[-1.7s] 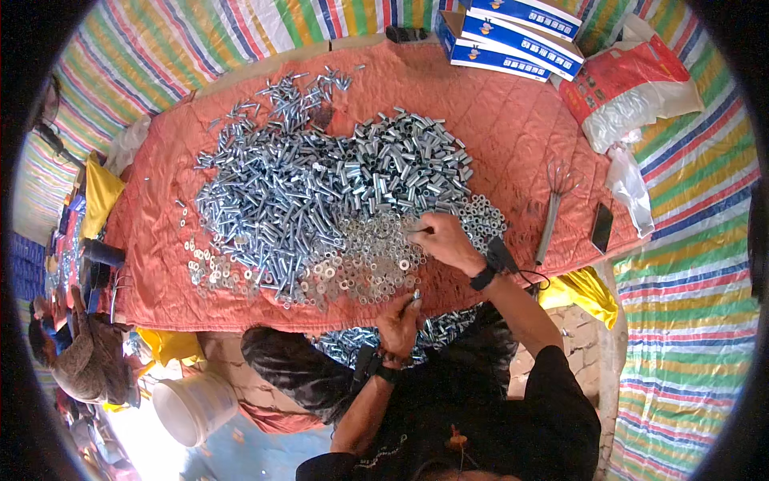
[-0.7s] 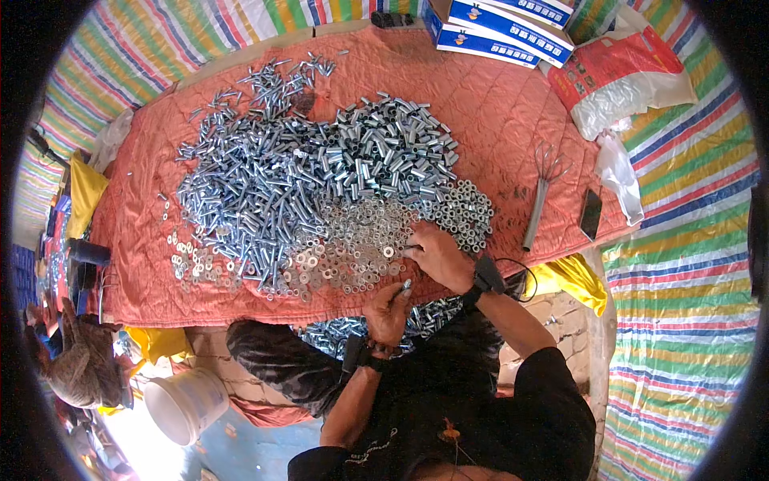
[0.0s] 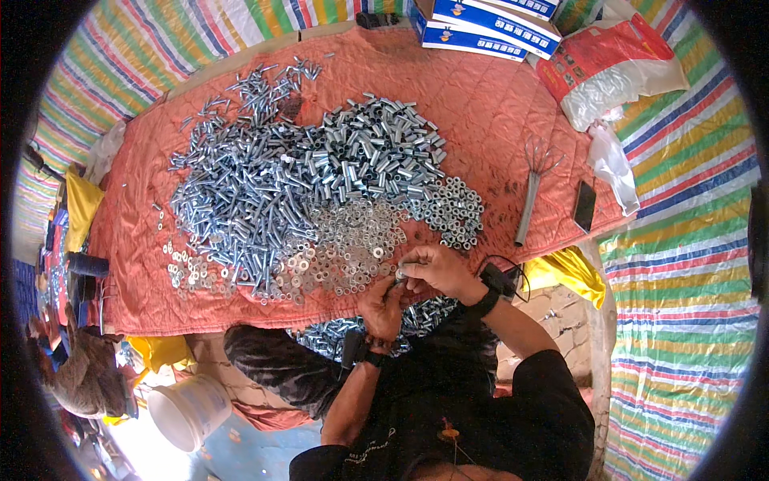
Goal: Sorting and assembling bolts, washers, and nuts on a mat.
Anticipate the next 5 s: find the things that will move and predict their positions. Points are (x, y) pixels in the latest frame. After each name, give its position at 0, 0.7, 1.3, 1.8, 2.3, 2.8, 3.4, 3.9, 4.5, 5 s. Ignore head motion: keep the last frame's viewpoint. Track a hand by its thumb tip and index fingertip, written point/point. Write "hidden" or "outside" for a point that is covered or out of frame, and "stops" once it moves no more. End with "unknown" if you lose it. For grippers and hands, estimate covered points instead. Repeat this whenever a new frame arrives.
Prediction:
steel bolt: hidden hidden hidden hidden hidden hidden hidden hidden (345, 242) (374, 261)
steel sleeve: hidden hidden hidden hidden hidden hidden hidden (406, 201) (400, 229) (393, 254)
left hand: (397, 285)/(395, 277) (399, 284)/(397, 276) (398, 285)/(397, 279) (397, 285)/(398, 279) (399, 283)/(398, 280) (382, 298)/(381, 290) (301, 246)/(300, 240) (299, 247)/(300, 244) (356, 253)/(349, 233) (362, 264)/(361, 258)
right hand: (404, 271)/(403, 271) (422, 223)/(429, 219) (404, 281)/(404, 272) (406, 290)/(415, 284) (417, 275)/(415, 246) (413, 201)/(420, 201) (400, 208)/(397, 203) (406, 207)/(404, 193) (406, 227)/(395, 220) (400, 254)/(396, 249)

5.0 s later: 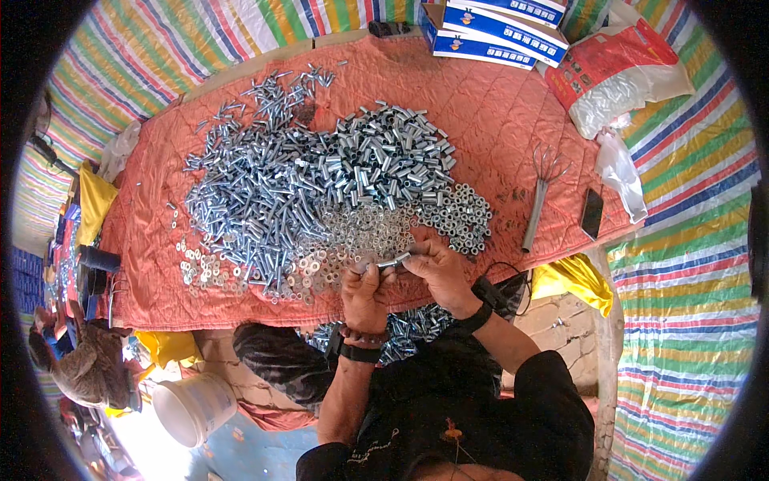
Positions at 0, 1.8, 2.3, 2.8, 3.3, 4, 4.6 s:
steel bolt: (383, 265) (398, 291) stops
steel sleeve: (402, 257) (398, 293) stops
small steel washers: hidden hidden (419, 246) (418, 247) (408, 255) (409, 258) (405, 261)
left hand: (372, 267)/(371, 261) (399, 299)/(400, 295) stops
right hand: (409, 258)/(406, 253) (422, 238)/(423, 237) (420, 242)/(422, 242) (419, 246)/(420, 246) (413, 251)/(413, 250) (415, 259)/(415, 255) (410, 260)/(410, 257)

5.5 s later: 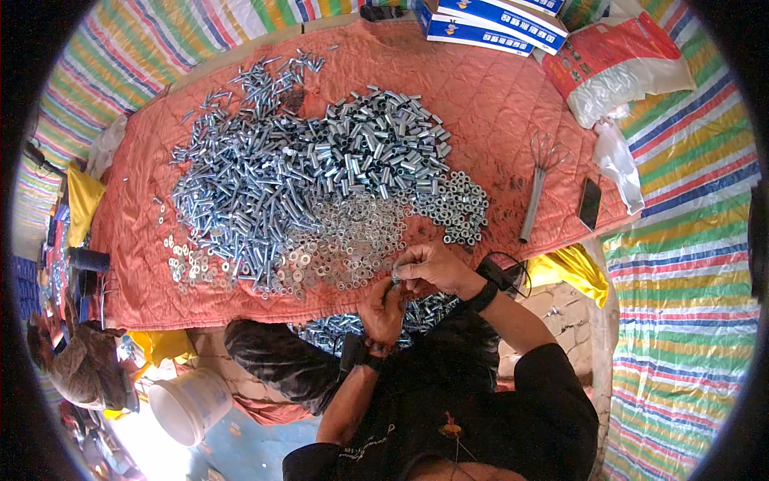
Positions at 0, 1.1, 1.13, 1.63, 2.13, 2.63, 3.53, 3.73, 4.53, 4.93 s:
left hand: (394, 286)/(393, 281) (397, 281)/(396, 275) (396, 281)/(395, 274) (398, 280)/(394, 275) (402, 281)/(401, 272) (399, 284)/(402, 278) (399, 285)/(400, 279) (397, 285)/(398, 279) (397, 286)/(397, 280) (416, 314)/(416, 303)
right hand: (397, 271)/(395, 271) (409, 205)/(416, 203) (408, 205)/(416, 203) (410, 267)/(409, 261) (406, 275)/(399, 263) (406, 279)/(397, 271) (402, 281)/(399, 257) (407, 279)/(407, 257) (428, 258)/(416, 254) (412, 202)/(413, 197)

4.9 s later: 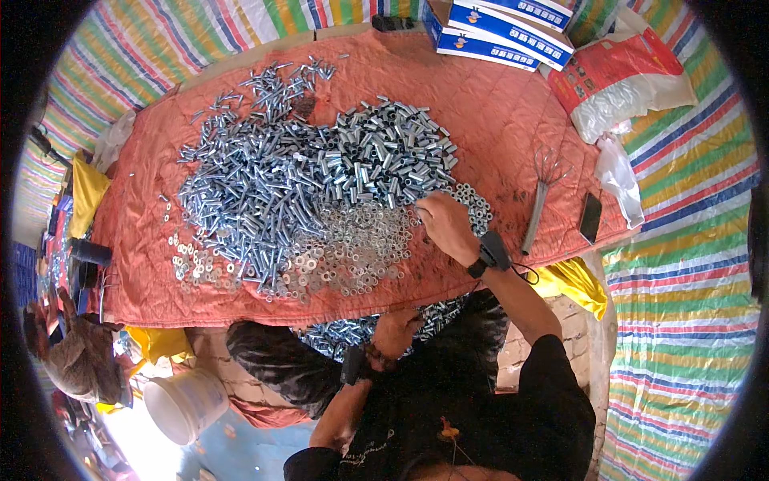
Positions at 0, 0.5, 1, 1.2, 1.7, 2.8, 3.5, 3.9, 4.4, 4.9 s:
steel bolt: hidden hidden hidden (306, 236) (372, 258) (376, 299) (382, 297) (386, 296) (386, 294) (395, 288)
steel sleeve: hidden hidden (397, 206) (404, 214) (399, 238) (376, 301) (382, 299) (386, 298) (386, 296) (394, 291)
left hand: (419, 322)/(420, 311) (304, 232)/(301, 236) (310, 220)/(302, 224) (313, 238)/(308, 240) (361, 270)/(360, 268) (378, 299)/(388, 291) (384, 299)/(392, 297) (389, 300)/(390, 295) (389, 298)/(390, 293) (397, 291)/(395, 286)
right hand: (421, 211)/(422, 207) (396, 202)/(406, 202) (396, 212)/(402, 211) (407, 212)/(402, 211) (402, 241)/(394, 229) (403, 292)/(396, 276) (418, 254)/(420, 252) (416, 243)/(421, 242) (414, 253)/(412, 248) (424, 255)/(424, 251)

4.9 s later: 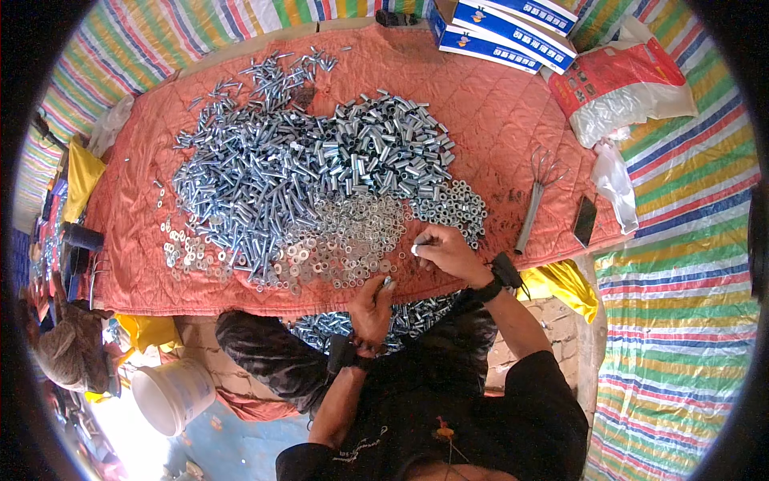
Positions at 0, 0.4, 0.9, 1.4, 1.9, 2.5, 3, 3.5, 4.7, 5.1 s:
steel bolt: (387, 283) (395, 273) (397, 266) (399, 270) (398, 271) (399, 283) (396, 278) (394, 276) (391, 279) (406, 296)
small steel washers: (416, 249) (401, 263) (401, 261) (401, 264) (401, 265) (400, 281) (398, 277) hidden hidden hidden
steel hex nut: hidden hidden hidden hidden hidden hidden hidden (398, 272) (394, 276) (409, 294)
left hand: (388, 286)/(387, 280) (396, 278)/(393, 269) (398, 274)/(392, 261) (399, 280)/(397, 268) (400, 276)/(399, 263) (399, 286)/(397, 277) (397, 283)/(395, 281) (393, 283)/(392, 279) (393, 284)/(392, 283) (403, 299)/(401, 294)
right hand: (417, 249)/(417, 246) (406, 266)/(400, 263) (405, 262)/(400, 261) (403, 259)/(401, 265) (405, 260)/(405, 262) (408, 270)/(407, 264) (416, 205)/(424, 208) (405, 271)/(405, 263) (421, 276)/(411, 255) (420, 248)/(419, 242)

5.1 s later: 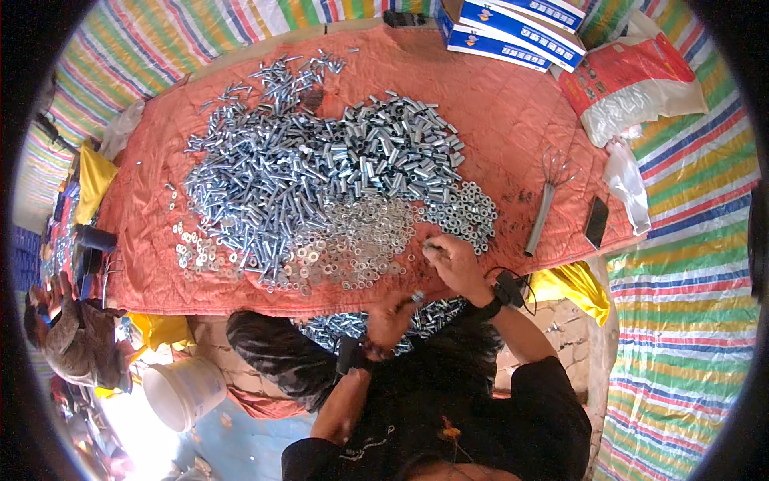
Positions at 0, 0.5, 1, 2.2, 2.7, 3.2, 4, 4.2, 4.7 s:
steel bolt: hidden hidden hidden (388, 263) (390, 263) (389, 282) (378, 288) stops
steel sleeve: hidden hidden (375, 191) (401, 246) (395, 258) (388, 272) (379, 292) stops
small steel washers: hidden hidden hidden hidden hidden hidden hidden (411, 259) (395, 266)
left hand: (411, 301)/(410, 296) (313, 236)/(317, 227) (313, 229)/(313, 222) (388, 272)/(391, 261) (389, 275)/(388, 259) (386, 285)/(402, 271) (378, 288)/(391, 289) stops
right hand: (428, 250)/(428, 245) (418, 233)/(419, 232) (380, 194)/(383, 193) (407, 246)/(401, 234) (400, 263)/(401, 250) (394, 294)/(394, 279) (419, 254)/(421, 245) (415, 258)/(419, 251) (400, 268)/(401, 259)

